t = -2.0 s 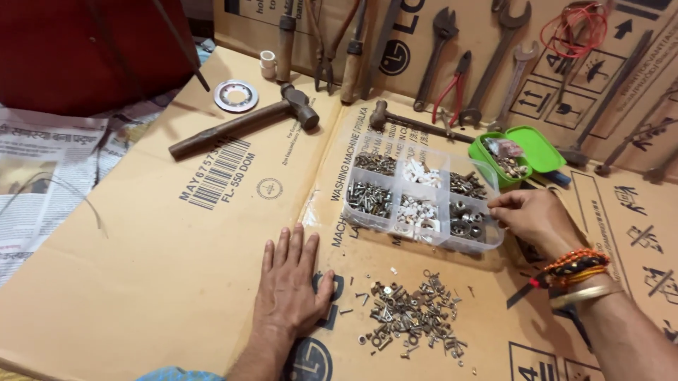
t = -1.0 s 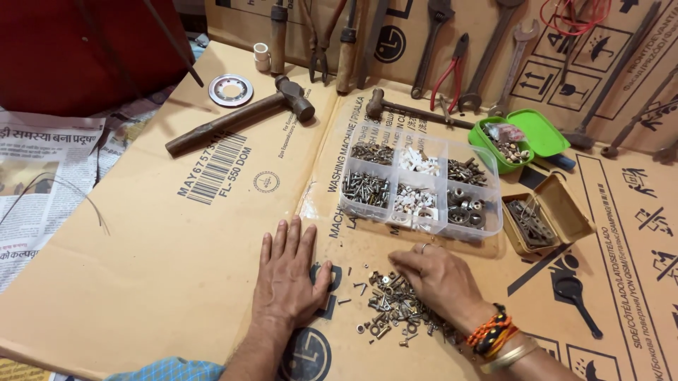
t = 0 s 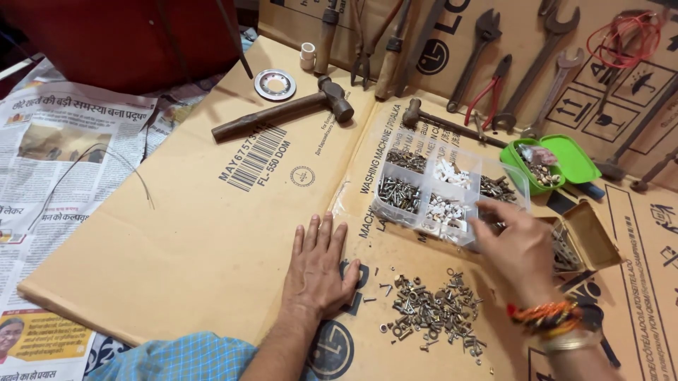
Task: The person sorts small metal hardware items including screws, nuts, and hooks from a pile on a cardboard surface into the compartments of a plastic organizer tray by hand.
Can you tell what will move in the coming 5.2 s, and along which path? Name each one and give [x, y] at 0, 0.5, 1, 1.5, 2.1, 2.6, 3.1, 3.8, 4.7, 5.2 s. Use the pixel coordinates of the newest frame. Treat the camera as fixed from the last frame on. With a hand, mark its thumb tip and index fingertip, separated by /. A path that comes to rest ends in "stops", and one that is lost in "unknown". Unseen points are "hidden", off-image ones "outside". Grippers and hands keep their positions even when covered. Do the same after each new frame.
small metal screw: hidden [372, 272] [420, 192] hidden hidden hidden hidden hidden hidden hidden
small metal nut: hidden hidden hidden [397, 266] [464, 234] [473, 224] [496, 225] hidden hidden hidden
right hand: [476, 224]/[478, 209] [374, 276]/[374, 269] [425, 195]/[426, 184] [400, 270]/[400, 262] [463, 237]/[466, 228] [477, 231]/[476, 221] [502, 233]/[500, 224] [452, 238]/[474, 255] [477, 249]/[458, 241] [480, 254]/[461, 247]

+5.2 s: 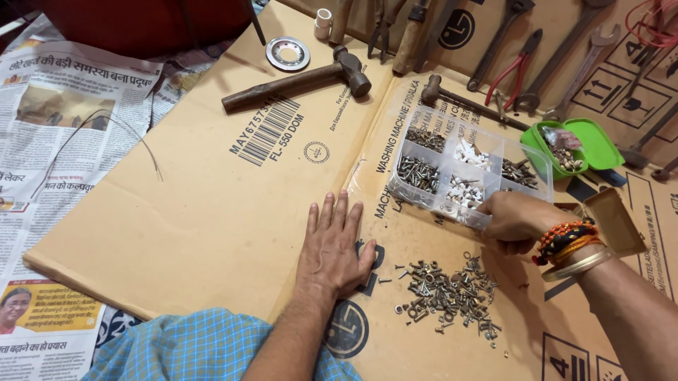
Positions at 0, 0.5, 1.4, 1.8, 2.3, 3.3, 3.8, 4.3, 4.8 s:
white plastic ring fitting: hidden hidden [482, 195] [472, 210] stops
right hand: [498, 240]/[477, 233] [496, 228]/[485, 231] [484, 190]/[481, 190] [496, 191]/[491, 188] [489, 246]/[496, 241] [476, 229]/[475, 236] [570, 184]/[576, 190] [611, 152]/[609, 154] [493, 289]/[492, 276]

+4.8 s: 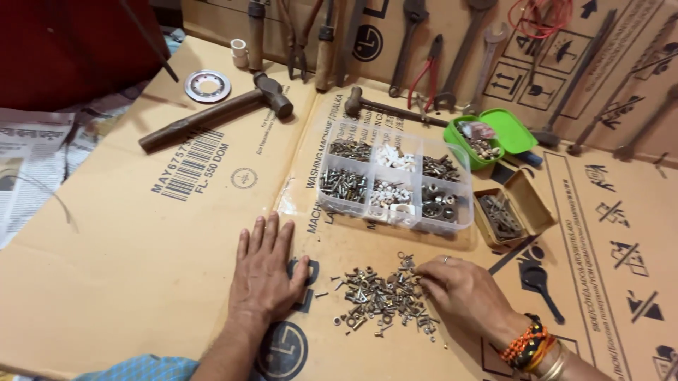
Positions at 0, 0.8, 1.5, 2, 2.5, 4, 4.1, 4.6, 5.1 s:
right hand: [422, 282]/[420, 269] [406, 276]/[399, 270] [393, 249]/[392, 237] [381, 287]/[378, 279] [378, 301]/[372, 288] [454, 164]/[455, 155] [444, 190]/[445, 179] [407, 259]/[404, 250] [408, 259]/[407, 254]

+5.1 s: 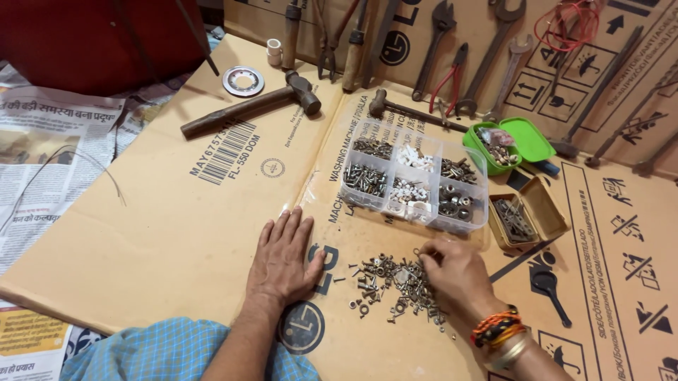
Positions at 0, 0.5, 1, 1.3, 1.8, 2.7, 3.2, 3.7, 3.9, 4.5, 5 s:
small metal screw hook: [417, 252] [410, 211] hidden hidden hidden hidden hidden hidden hidden hidden hidden
right hand: [425, 255]/[424, 250] [414, 219]/[412, 214] [420, 233]/[419, 225] [403, 258]/[401, 250] [393, 264]/[390, 260] [494, 203]/[493, 197] [438, 256]/[437, 249] [430, 250]/[430, 246] [433, 246]/[432, 245] [408, 200]/[406, 197] [432, 266]/[431, 258]

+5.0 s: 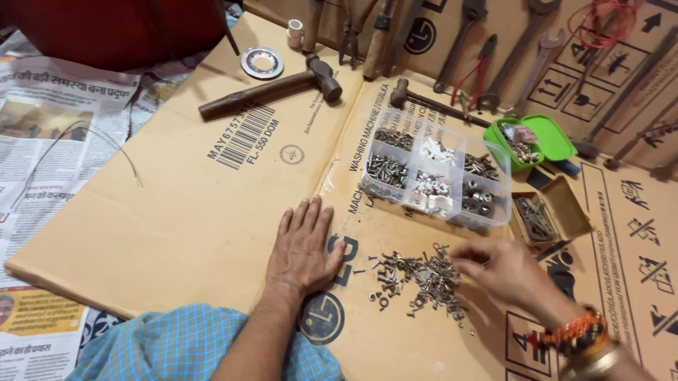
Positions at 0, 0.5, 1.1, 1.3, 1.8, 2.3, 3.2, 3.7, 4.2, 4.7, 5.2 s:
right hand: [453, 264]/[452, 256] [421, 307]/[417, 296] [471, 251]/[469, 248] [513, 226]/[511, 223] [496, 237]/[492, 231] [462, 265]/[457, 259] [459, 275]/[455, 273] [444, 276]/[441, 268] [451, 246]/[441, 242] [433, 198]/[430, 195] [447, 241]/[444, 233]

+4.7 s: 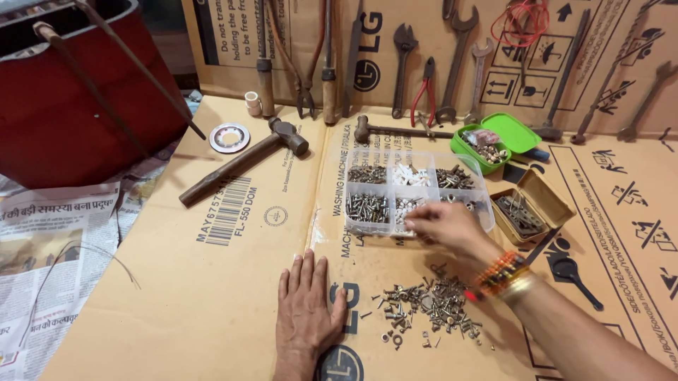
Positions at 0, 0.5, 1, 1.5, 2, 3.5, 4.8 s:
right hand: [411, 224]/[408, 221] [434, 263]/[430, 255] [443, 320]/[438, 309] [454, 315]/[455, 308] [463, 284]/[458, 282] [469, 276]/[466, 272] [451, 261]/[444, 261]

